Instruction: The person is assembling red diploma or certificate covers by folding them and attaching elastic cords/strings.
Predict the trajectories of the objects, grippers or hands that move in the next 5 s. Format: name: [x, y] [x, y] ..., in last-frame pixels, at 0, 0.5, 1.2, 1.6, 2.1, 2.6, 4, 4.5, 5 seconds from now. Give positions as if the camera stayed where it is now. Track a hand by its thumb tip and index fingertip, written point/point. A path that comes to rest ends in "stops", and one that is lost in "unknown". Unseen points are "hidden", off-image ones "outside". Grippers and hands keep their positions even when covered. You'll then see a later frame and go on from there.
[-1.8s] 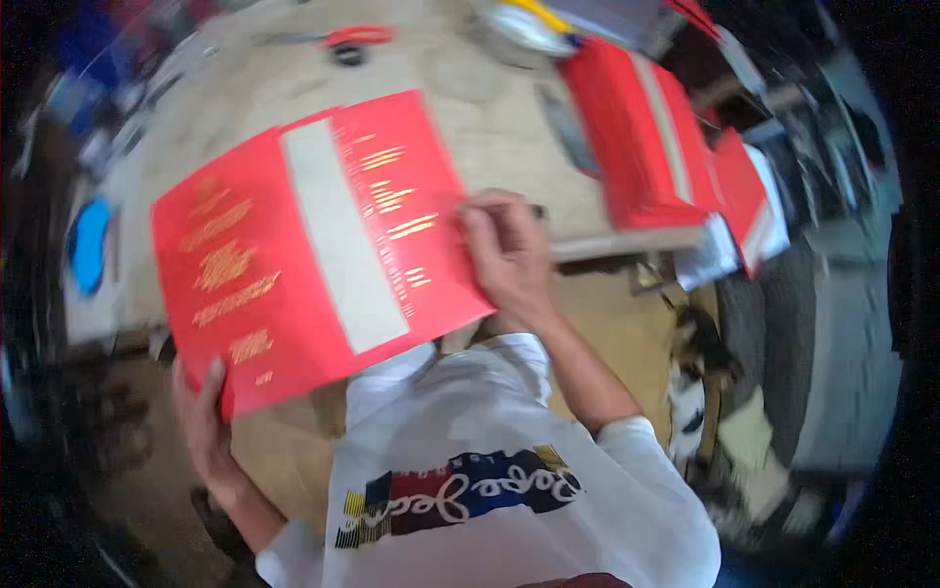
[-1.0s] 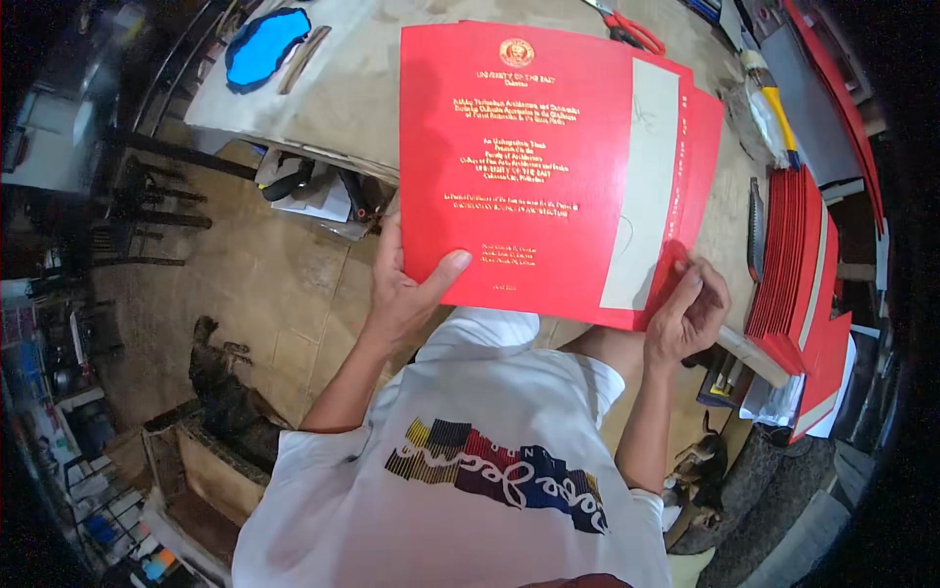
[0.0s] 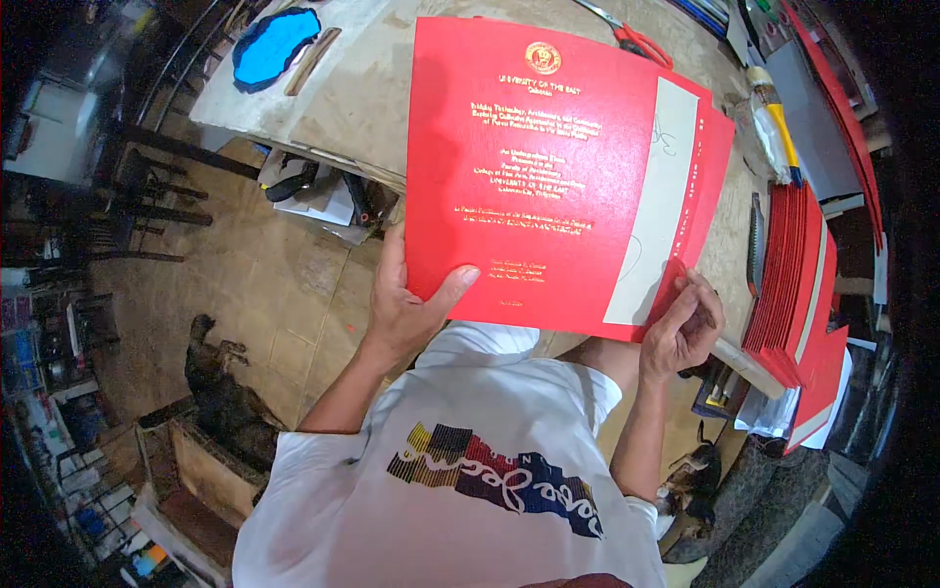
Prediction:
red gold-lettered cover with grey strip: [555, 176] [553, 174] [551, 173] [555, 173] [558, 189] [493, 169] [344, 110] stops
red gold-lettered cover with spine: [717, 169] [719, 161] [722, 148] [724, 145] [703, 181] [619, 232] [573, 211] [446, 189] [498, 197]
left hand: [469, 271]/[436, 216] [467, 271]/[435, 222] [470, 266]/[439, 216] [480, 260]/[449, 212] [486, 271]/[463, 222] [376, 201]/[375, 185] [538, 331]/[529, 262] [371, 285]/[405, 287] [478, 342]/[481, 334]
right hand: [688, 291]/[698, 282] [682, 286]/[692, 278] [686, 280]/[692, 272] [689, 275]/[701, 268] [700, 284]/[712, 276] [689, 271]/[696, 261] [775, 290]/[767, 256] [758, 316]/[767, 301] [760, 293]/[767, 281]

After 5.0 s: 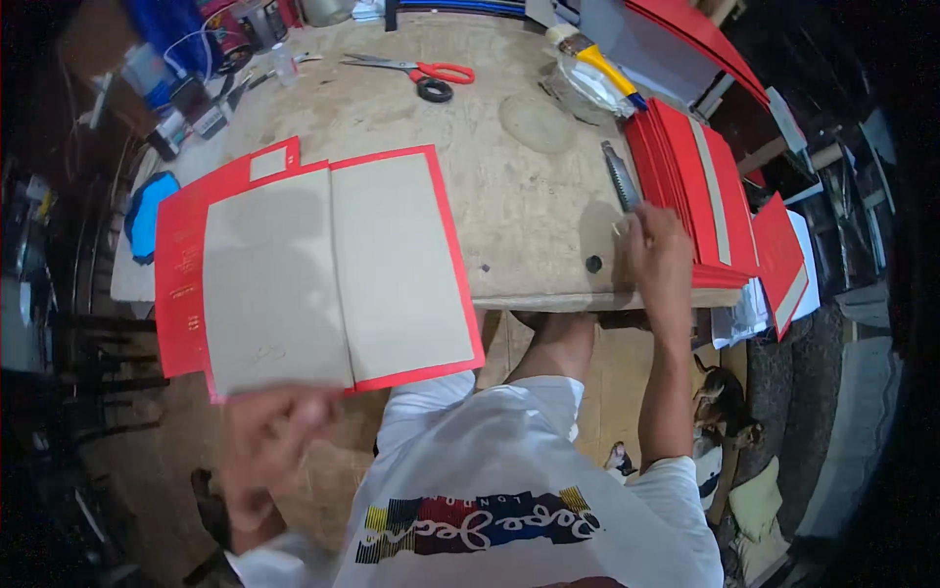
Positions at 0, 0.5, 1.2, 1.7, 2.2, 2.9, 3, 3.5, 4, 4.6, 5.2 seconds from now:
red gold-lettered cover with spine: [335, 272] [334, 303] [339, 315] [331, 300] stops
grey utility knife: [623, 184] [637, 155] [486, 200] [477, 200] [476, 199] [477, 192] [475, 191] [488, 181] [463, 200] stops
left hand: [328, 409]/[335, 400] [348, 223]/[341, 178] [365, 242]/[373, 209] [361, 242]/[380, 200] [360, 242]/[382, 196] [358, 239]/[373, 197] [358, 235]/[372, 195] [357, 235]/[369, 196] stops
right hand: [634, 228]/[638, 211] [627, 162]/[627, 134] [449, 188]/[445, 177] [440, 187]/[437, 181] [443, 188]/[436, 179] [447, 179]/[437, 169] [442, 179]/[434, 168] [449, 175]/[429, 160] [425, 203]/[399, 181] stops

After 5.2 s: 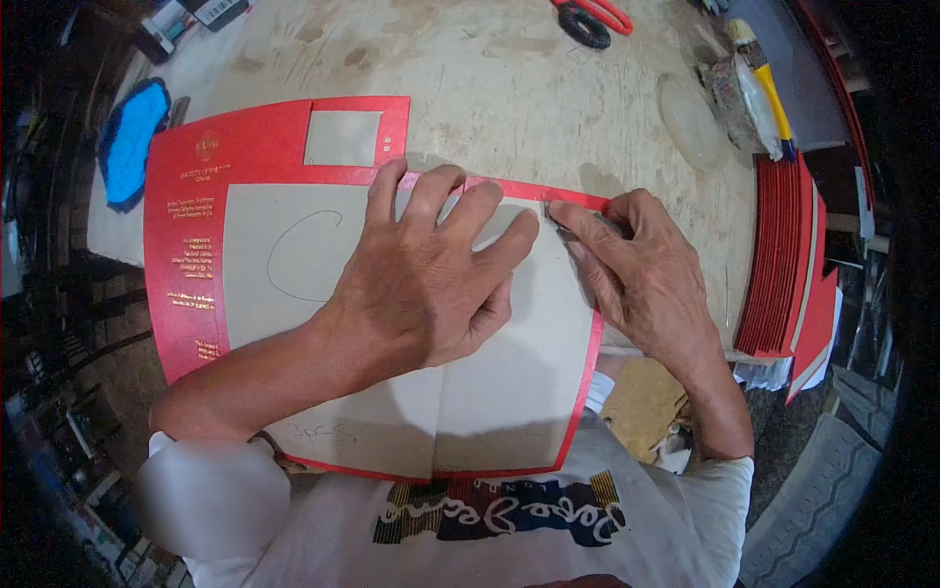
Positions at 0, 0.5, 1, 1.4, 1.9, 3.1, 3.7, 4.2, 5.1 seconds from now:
red gold-lettered cover with spine: [416, 326] [416, 326] [416, 326] [416, 326] [416, 326] [416, 326] [416, 326] [422, 318] [558, 336]
grey utility knife: [607, 222] [605, 220] [603, 218] [604, 217] [601, 216] [610, 236] [685, 436] [681, 472] [719, 454]

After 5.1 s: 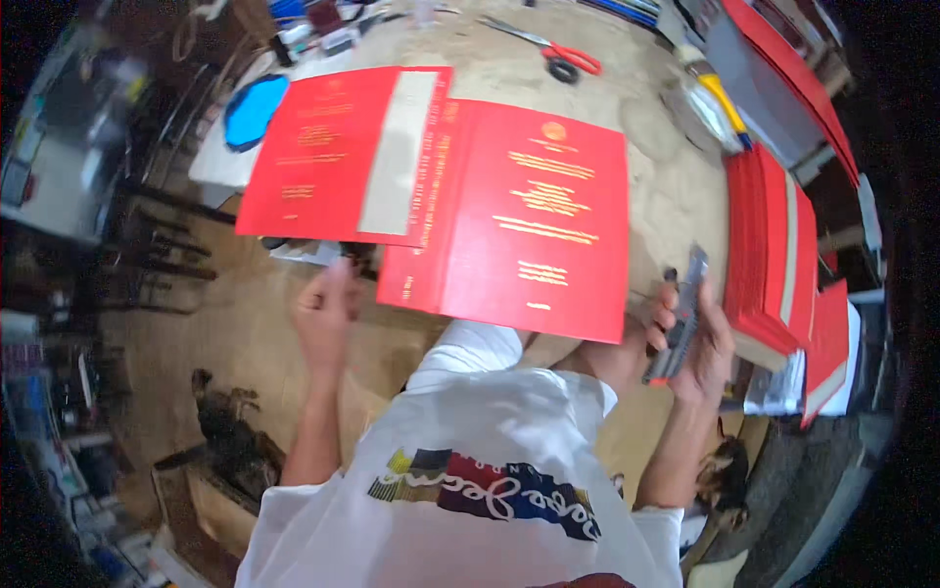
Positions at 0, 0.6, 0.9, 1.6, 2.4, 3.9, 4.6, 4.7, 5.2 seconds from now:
red gold-lettered cover with grey strip: [345, 154] [297, 95] [447, 196] [498, 217] stops
grey utility knife: [679, 316] [653, 340] [647, 333] [623, 338] [613, 326] [688, 198] stops
left hand: [355, 270]/[366, 285] [223, 183]/[238, 174] [370, 255]/[389, 244] [585, 289]/[591, 276] [584, 274]/[587, 269] [562, 204]/[565, 210] stops
right hand: [706, 287]/[690, 258] [676, 308]/[660, 279] [673, 301]/[647, 264] [637, 310]/[616, 273] [612, 307]/[600, 270] [690, 251]/[692, 226] [696, 250]/[692, 218] [692, 227]/[692, 200] [700, 149]/[698, 143]

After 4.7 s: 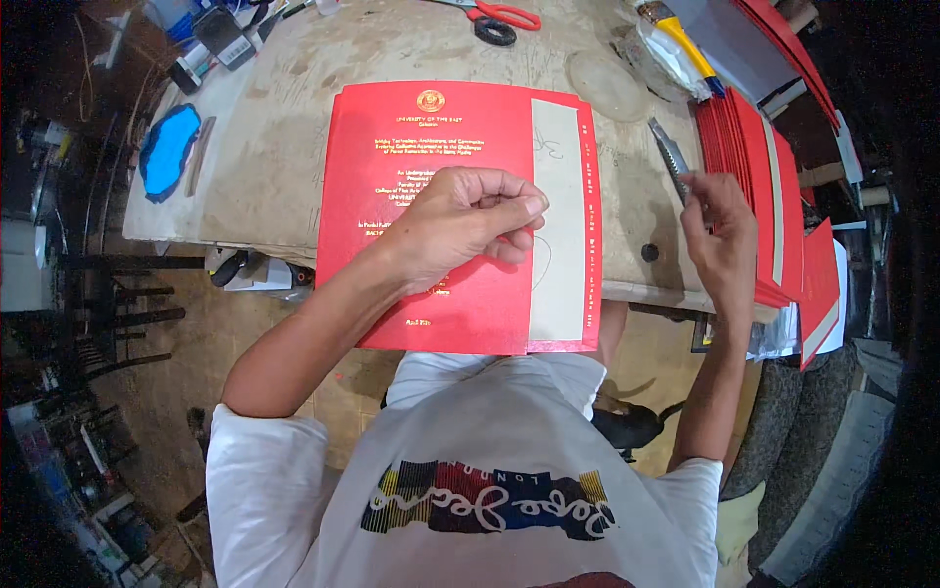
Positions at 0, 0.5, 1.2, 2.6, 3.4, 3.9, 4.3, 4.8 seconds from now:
thin metal needle: hidden hidden hidden [724, 90] [598, 191] [588, 199] stops
right hand: [688, 206]/[686, 175] [694, 118]/[690, 109] [697, 75]/[696, 72] [738, 103]/[728, 94] [630, 198]/[630, 182] [617, 207]/[617, 190] stops

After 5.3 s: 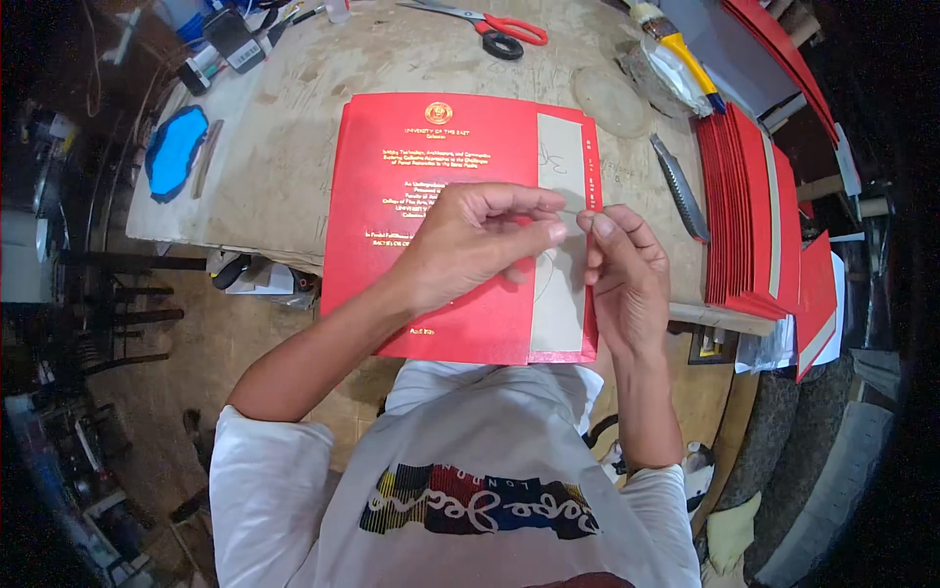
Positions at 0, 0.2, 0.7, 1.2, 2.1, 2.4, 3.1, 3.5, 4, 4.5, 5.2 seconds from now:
red gold-lettered cover with grey strip: [464, 223] [464, 223] [464, 223] [464, 223] [464, 223] [464, 223] [462, 228] [464, 252] [465, 253] [468, 239] [464, 238]
thin metal needle: [577, 213] [573, 220] [569, 238] [566, 238] [563, 233] [561, 231] [543, 231] [503, 253] [542, 241] [624, 209] [478, 246]
left hand: [551, 229]/[558, 216] [551, 224]/[556, 208] [553, 238]/[557, 222] [548, 235]/[551, 214] [545, 235]/[542, 212] [543, 239]/[541, 215] [382, 223]/[389, 201] [398, 274]/[396, 249] [436, 389]/[463, 332] [443, 365]/[463, 311] [421, 286]/[421, 262]
right hand: [604, 223]/[602, 207] [587, 238]/[579, 225] [576, 258]/[570, 246] stops

